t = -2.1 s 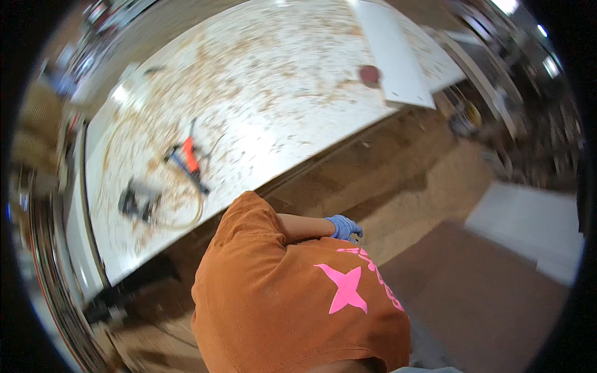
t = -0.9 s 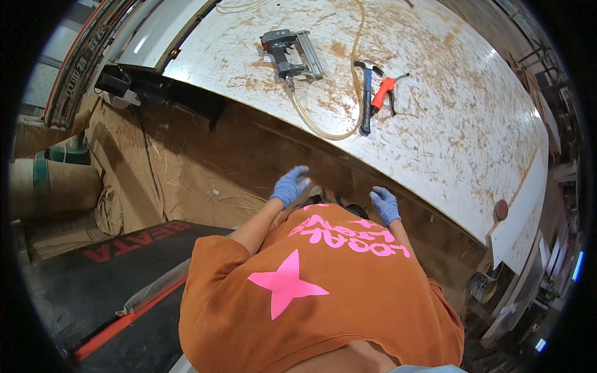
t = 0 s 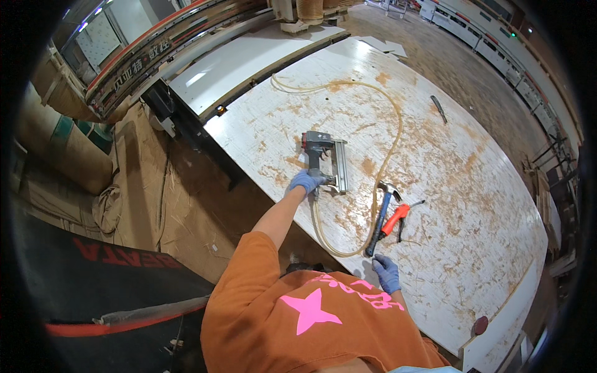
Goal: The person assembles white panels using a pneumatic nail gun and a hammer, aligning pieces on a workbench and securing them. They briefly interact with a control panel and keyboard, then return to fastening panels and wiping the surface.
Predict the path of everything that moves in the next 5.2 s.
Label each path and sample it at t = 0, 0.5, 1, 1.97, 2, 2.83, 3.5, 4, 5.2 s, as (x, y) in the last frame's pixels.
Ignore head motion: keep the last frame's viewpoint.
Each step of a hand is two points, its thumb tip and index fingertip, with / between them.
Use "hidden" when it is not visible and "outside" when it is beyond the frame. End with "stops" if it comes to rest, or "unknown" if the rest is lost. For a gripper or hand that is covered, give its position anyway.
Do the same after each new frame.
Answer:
gray pneumatic nail gun: (323, 160) (352, 157) stops
white label backing sheet: hidden (317, 157) (317, 157) (317, 151) (314, 149) (208, 137) (206, 125) (196, 120) (203, 105)
small white printed sticker: hidden hidden hidden hidden hidden hidden (207, 107) (235, 86) (237, 85)
left hand: (329, 180)/(316, 171) (349, 176)/(339, 165) (309, 170)/(306, 158) (324, 158)/(315, 155) (323, 156)/(317, 153) (219, 142)/(216, 135) (208, 131)/(208, 127) (201, 122)/(201, 121) (208, 106)/(196, 105)
right hand: (375, 264)/(376, 258) (357, 238)/(360, 234) (356, 223)/(359, 219) (354, 225)/(357, 221) (353, 222)/(355, 217) (215, 136)/(215, 131) (212, 111)/(214, 114) (241, 85)/(246, 86) (226, 109)/(229, 100)

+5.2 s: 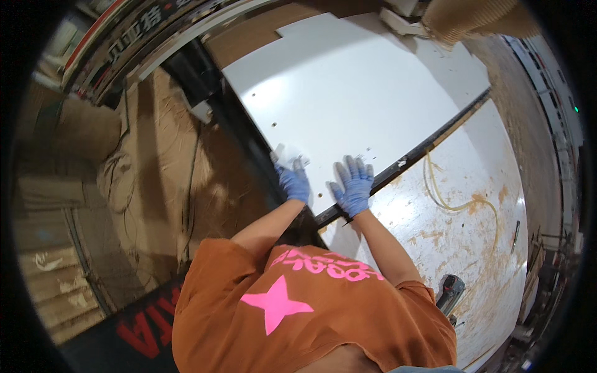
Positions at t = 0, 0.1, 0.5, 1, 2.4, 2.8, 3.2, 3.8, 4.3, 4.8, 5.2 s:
white label backing sheet: (287, 158) (290, 156) (294, 156) (297, 149) (296, 161) (295, 160) (294, 160) (306, 178) (306, 182) (302, 182) (302, 181)
left hand: (296, 161)/(271, 152) (296, 163)/(271, 155) (300, 157)/(276, 149) (301, 149)/(301, 147) (299, 166)/(296, 162) (297, 164)/(294, 159) (296, 164)/(295, 160) (308, 180)/(306, 175) (302, 181)/(301, 176) stops
right hand: (332, 184)/(339, 165) (332, 185)/(337, 165) (332, 183)/(339, 163) (318, 151)/(319, 141) (312, 122)/(313, 109) (342, 174)/(346, 161) (341, 173)/(345, 164) (346, 169)/(347, 163) (340, 176)/(366, 164) unknown

